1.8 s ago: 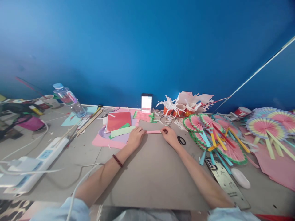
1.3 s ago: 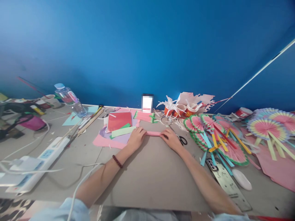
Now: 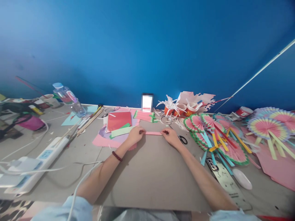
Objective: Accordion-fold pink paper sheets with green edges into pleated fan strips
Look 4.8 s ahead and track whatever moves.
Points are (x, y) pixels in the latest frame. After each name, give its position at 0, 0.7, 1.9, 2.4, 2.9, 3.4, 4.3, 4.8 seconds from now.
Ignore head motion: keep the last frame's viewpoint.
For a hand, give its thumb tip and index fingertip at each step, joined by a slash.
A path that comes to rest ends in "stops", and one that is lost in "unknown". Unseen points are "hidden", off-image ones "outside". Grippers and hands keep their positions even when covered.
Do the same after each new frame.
left hand: (143, 132)/(146, 134) (143, 132)/(146, 133) (144, 132)/(146, 133) (147, 133)/(147, 132) (147, 135)/(148, 136) stops

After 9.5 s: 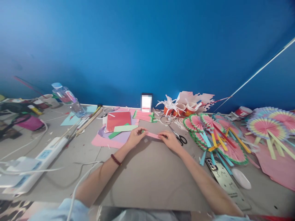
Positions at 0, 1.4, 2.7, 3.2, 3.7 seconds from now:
white oval mouse: hidden hidden (241, 180) (244, 179) (244, 187)
left hand: (148, 132)/(147, 131) (144, 133)/(145, 134) (149, 142)/(151, 133) (152, 144)/(155, 138) (171, 196)/(174, 178)
right hand: (158, 136)/(157, 137) (164, 133)/(159, 133) (240, 181)/(241, 168) (240, 178)/(246, 180) (235, 192)/(236, 192)

